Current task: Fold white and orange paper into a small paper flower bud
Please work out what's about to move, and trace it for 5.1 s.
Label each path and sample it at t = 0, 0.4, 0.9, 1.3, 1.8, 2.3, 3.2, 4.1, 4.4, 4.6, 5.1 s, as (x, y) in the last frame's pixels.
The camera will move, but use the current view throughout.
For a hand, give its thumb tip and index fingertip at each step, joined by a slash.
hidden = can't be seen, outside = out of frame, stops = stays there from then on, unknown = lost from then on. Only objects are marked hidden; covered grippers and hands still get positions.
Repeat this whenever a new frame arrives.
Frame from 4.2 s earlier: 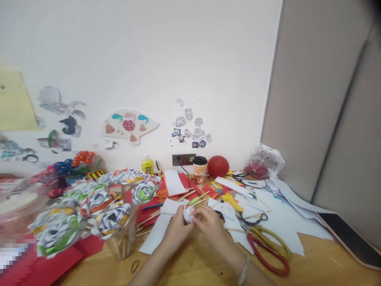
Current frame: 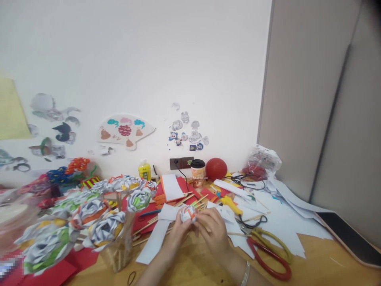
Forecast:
right hand: (198, 222)/(194, 218) (197, 219)/(194, 220) (194, 220)/(195, 222) (196, 221)/(194, 224) (193, 220)/(195, 224) (193, 221)/(196, 224) (201, 214)/(199, 218) (198, 218)/(196, 221) (198, 219)/(196, 220) stops

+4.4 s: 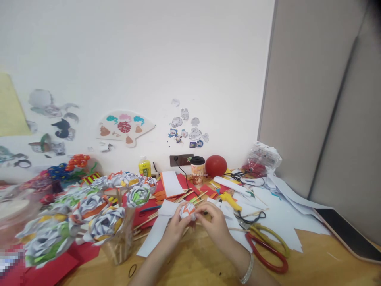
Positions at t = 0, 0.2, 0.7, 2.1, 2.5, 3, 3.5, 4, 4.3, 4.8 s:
left hand: (191, 214)/(191, 204) (191, 213)/(190, 205) (192, 213)/(189, 202) (193, 217)/(190, 205) (193, 215)/(189, 202) (189, 214)/(191, 206) (187, 210)/(189, 201) (187, 208)/(188, 195) (191, 210)/(193, 198) (196, 214)/(193, 198)

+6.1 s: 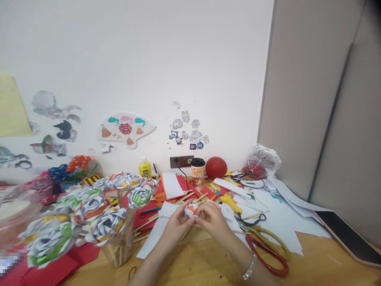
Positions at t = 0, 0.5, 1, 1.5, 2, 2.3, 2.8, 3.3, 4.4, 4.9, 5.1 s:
left hand: (197, 216)/(194, 200) (187, 211)/(190, 203) (191, 211)/(192, 206) (191, 211)/(192, 208) (191, 211)/(191, 208) (192, 211)/(194, 209) (191, 212)/(196, 208) stops
right hand: (194, 217)/(197, 217) (200, 211)/(200, 213) (201, 213)/(199, 215) (203, 212)/(198, 212) (199, 213)/(199, 217) (201, 211)/(199, 212) (202, 211)/(199, 212) (200, 212)/(201, 215) stops

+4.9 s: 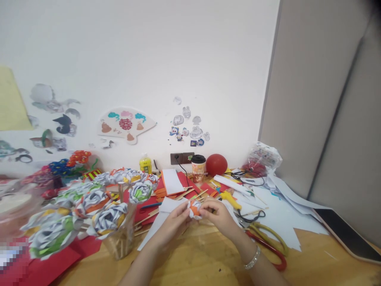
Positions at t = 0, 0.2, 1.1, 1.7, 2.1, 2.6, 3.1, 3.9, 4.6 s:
white and orange paper flower bud: (195, 209) (195, 209) (194, 208) (190, 203) (191, 203) (194, 205) stops
left hand: (192, 209)/(197, 202) (192, 209)/(197, 203) (193, 209)/(197, 202) (188, 203)/(191, 197) (190, 206)/(189, 196) (196, 210)/(190, 199) stops
right hand: (199, 211)/(198, 215) (198, 210)/(199, 216) (201, 210)/(202, 216) (200, 215)/(192, 205) (201, 207)/(196, 204) (201, 207)/(200, 213) stops

